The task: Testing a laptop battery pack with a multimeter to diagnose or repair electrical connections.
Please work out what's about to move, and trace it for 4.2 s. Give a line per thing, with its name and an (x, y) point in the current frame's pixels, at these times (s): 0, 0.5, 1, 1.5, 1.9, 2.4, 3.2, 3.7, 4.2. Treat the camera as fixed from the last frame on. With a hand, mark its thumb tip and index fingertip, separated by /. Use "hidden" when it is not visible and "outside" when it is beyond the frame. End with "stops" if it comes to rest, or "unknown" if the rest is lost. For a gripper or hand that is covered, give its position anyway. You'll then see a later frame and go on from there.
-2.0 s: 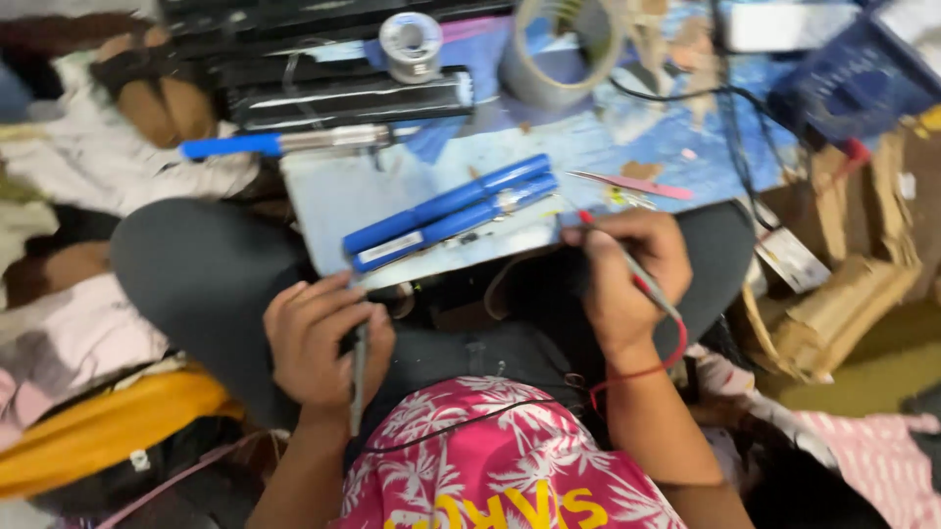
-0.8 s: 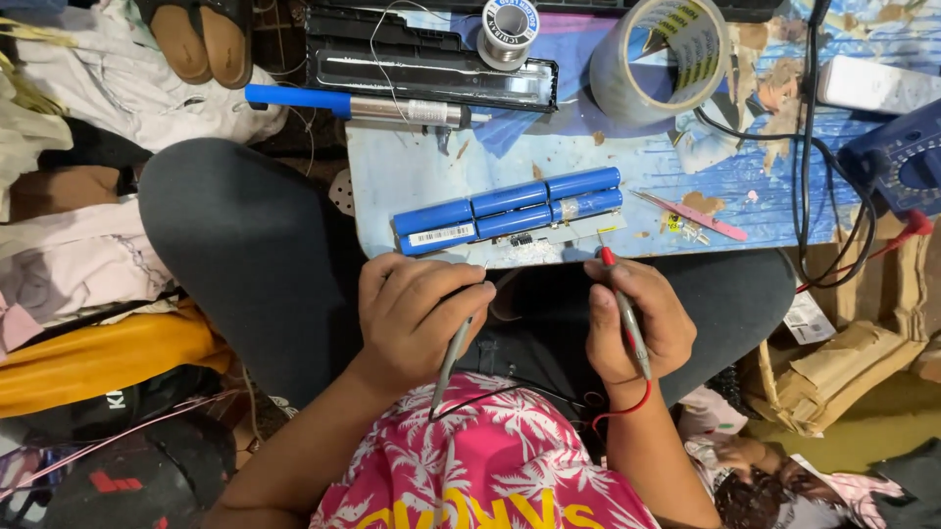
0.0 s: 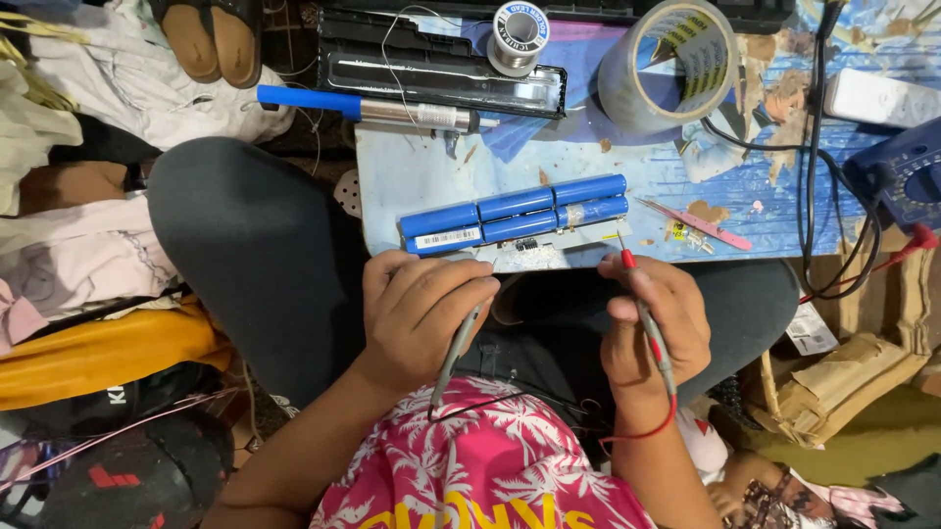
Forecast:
gray multimeter probe with red lead: (650, 323) (663, 318) (653, 332) (655, 306) (655, 301) (655, 302) (652, 296) (644, 286) (643, 285)
gray multimeter probe with black lead: (456, 348) (453, 332) (437, 330) (438, 309) (445, 307) (444, 308) (444, 306) (443, 309) (453, 302)
left hand: (493, 285)/(501, 279) (505, 277)/(497, 269) (499, 277)/(500, 269) (507, 272)/(494, 261) (510, 270)/(499, 257) (514, 267)/(500, 254) (509, 267)/(499, 259) (515, 274)/(500, 260) (514, 264)/(504, 261)
right hand: (616, 299)/(629, 271) (623, 296)/(632, 272) (597, 310)/(606, 287) (608, 285)/(617, 269) (609, 278)/(617, 262) (614, 280)/(619, 265) (612, 270)/(615, 262) (596, 262)/(603, 254) (604, 257)/(607, 251)

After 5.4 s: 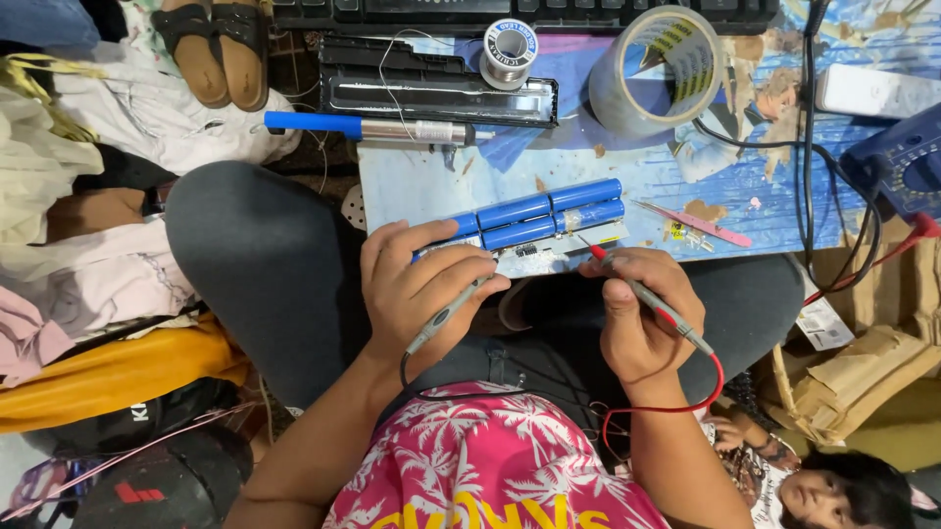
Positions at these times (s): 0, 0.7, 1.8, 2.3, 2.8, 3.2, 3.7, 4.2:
blue laptop battery cell pack: (516, 222) (516, 222) (517, 225) (511, 227) (501, 241) (501, 234) stops
gray multimeter probe with red lead: (654, 301) (642, 305) (637, 245) (634, 246) (639, 256) (636, 246) (633, 240) (696, 261)
gray multimeter probe with black lead: (444, 314) (434, 330) (408, 337) (398, 329) (362, 325) (356, 297) (375, 276) (360, 315)
left hand: (516, 259)/(482, 221) (503, 290)/(487, 276) (409, 276)/(421, 259) (416, 274)/(407, 251) (394, 265)/(385, 236) (390, 236)/(384, 219) (397, 212)/(395, 209) (400, 240)/(391, 215)
right hand: (618, 279)/(616, 267) (606, 274)/(614, 270) (595, 238)/(606, 221) (598, 248)/(616, 223) (601, 257)/(624, 231) (595, 252)/(630, 213) (583, 251)/(624, 211) (666, 258)/(671, 210)

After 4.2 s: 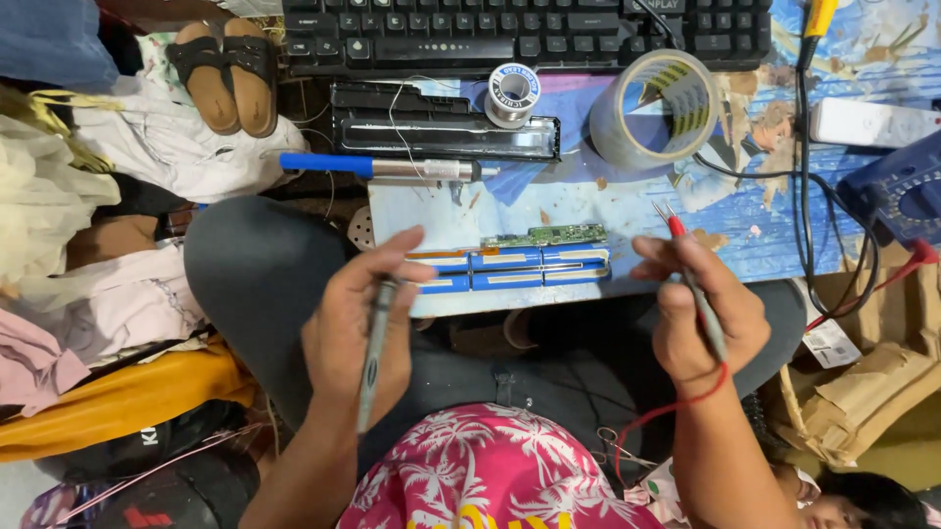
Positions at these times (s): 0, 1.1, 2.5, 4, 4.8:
gray multimeter probe with red lead: (698, 294) (624, 294) (619, 293) (619, 289) (694, 274)
gray multimeter probe with black lead: (373, 353) (426, 266) stops
left hand: (411, 280)/(402, 255) (494, 247)/(469, 238) (484, 242)/(476, 237) (486, 258)/(480, 242) (489, 247)/(475, 248)
right hand: (669, 292)/(673, 244) (583, 285)/(572, 268) (580, 279)/(575, 268) (589, 266)/(574, 258) (662, 243)/(644, 253)

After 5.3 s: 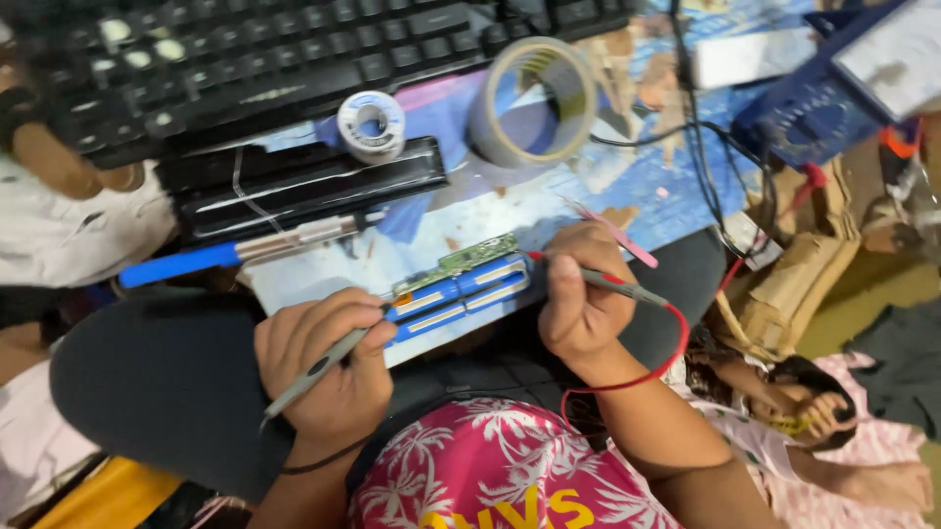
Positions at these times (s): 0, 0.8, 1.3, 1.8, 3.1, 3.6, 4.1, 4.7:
gray multimeter probe with black lead: (321, 366) (323, 365) (321, 360) (333, 368) (237, 453) (243, 496) (329, 371) (350, 357)
left hand: (387, 332)/(381, 312) (398, 322)/(380, 315) (391, 315)/(380, 310) (408, 320)/(395, 314) (284, 395)/(288, 377) (298, 404)/(302, 405) (387, 326)/(389, 316) (404, 317)/(402, 305)

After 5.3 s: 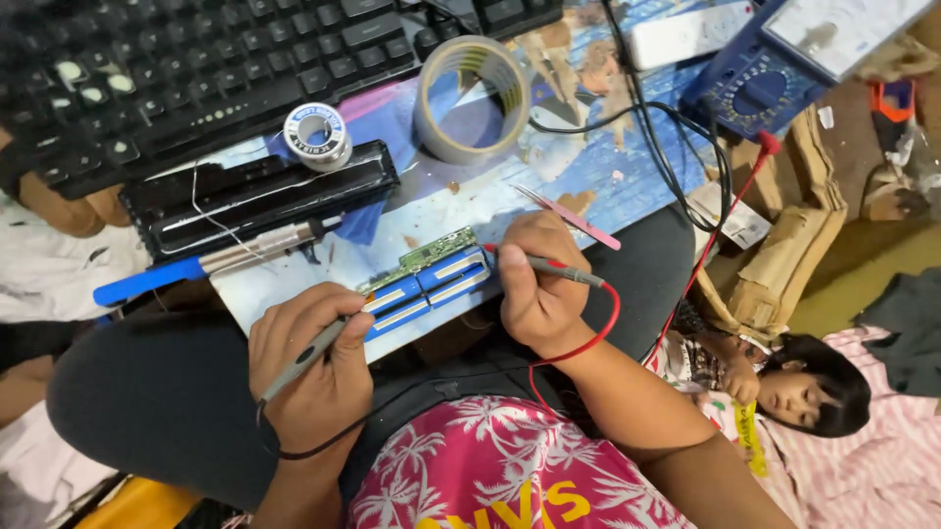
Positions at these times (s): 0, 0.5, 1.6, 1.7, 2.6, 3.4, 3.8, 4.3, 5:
blue laptop battery cell pack: (397, 301) (397, 301) (397, 301) (397, 301) (397, 301) (379, 313) stops
gray multimeter probe with red lead: (545, 266) (548, 268) (551, 269) (550, 268) (577, 259) (439, 320) (436, 320) (445, 313) (448, 309)
gray multimeter probe with black lead: (309, 354) (304, 357) (308, 358) (304, 360) (280, 367) (293, 355) stops
left hand: (366, 318)/(362, 302) (374, 309)/(366, 303) (366, 310)/(363, 303) (370, 311)/(364, 303) (358, 316)/(350, 304) (344, 311)/(341, 303) (342, 315)/(341, 302) (353, 313)/(353, 302) (353, 314)/(349, 307)
right hand: (514, 249)/(500, 256) (500, 251)/(486, 260) (510, 249)/(501, 255) (510, 247)/(503, 257) (538, 245)/(516, 252) (392, 318)/(387, 308) (391, 322)/(387, 314) (404, 322)/(395, 308) (407, 319)/(398, 305)

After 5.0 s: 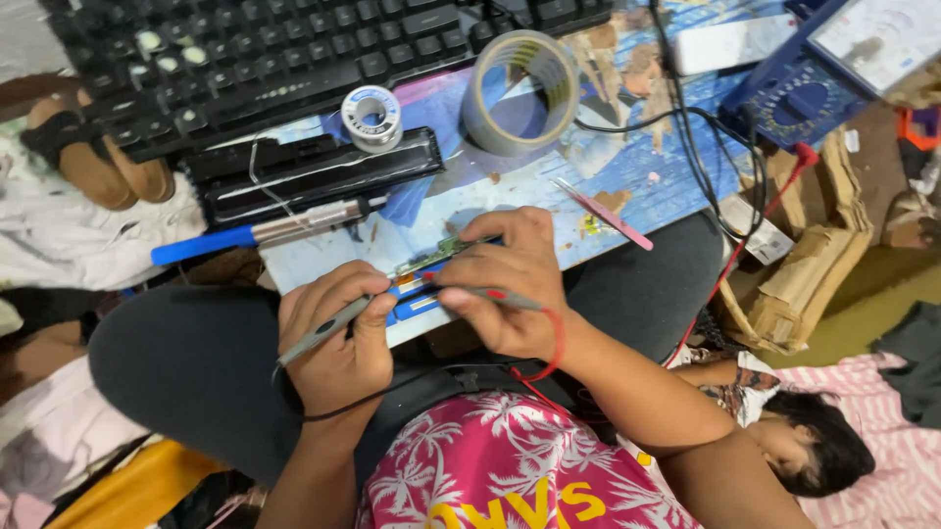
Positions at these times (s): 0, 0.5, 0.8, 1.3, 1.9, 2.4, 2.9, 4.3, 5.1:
gray multimeter probe with red lead: (485, 291) (608, 258) (585, 259) (592, 253) stops
right hand: (447, 297)/(436, 285) (573, 249)/(556, 249) (545, 251)/(535, 249) (554, 234)/(546, 240) stops

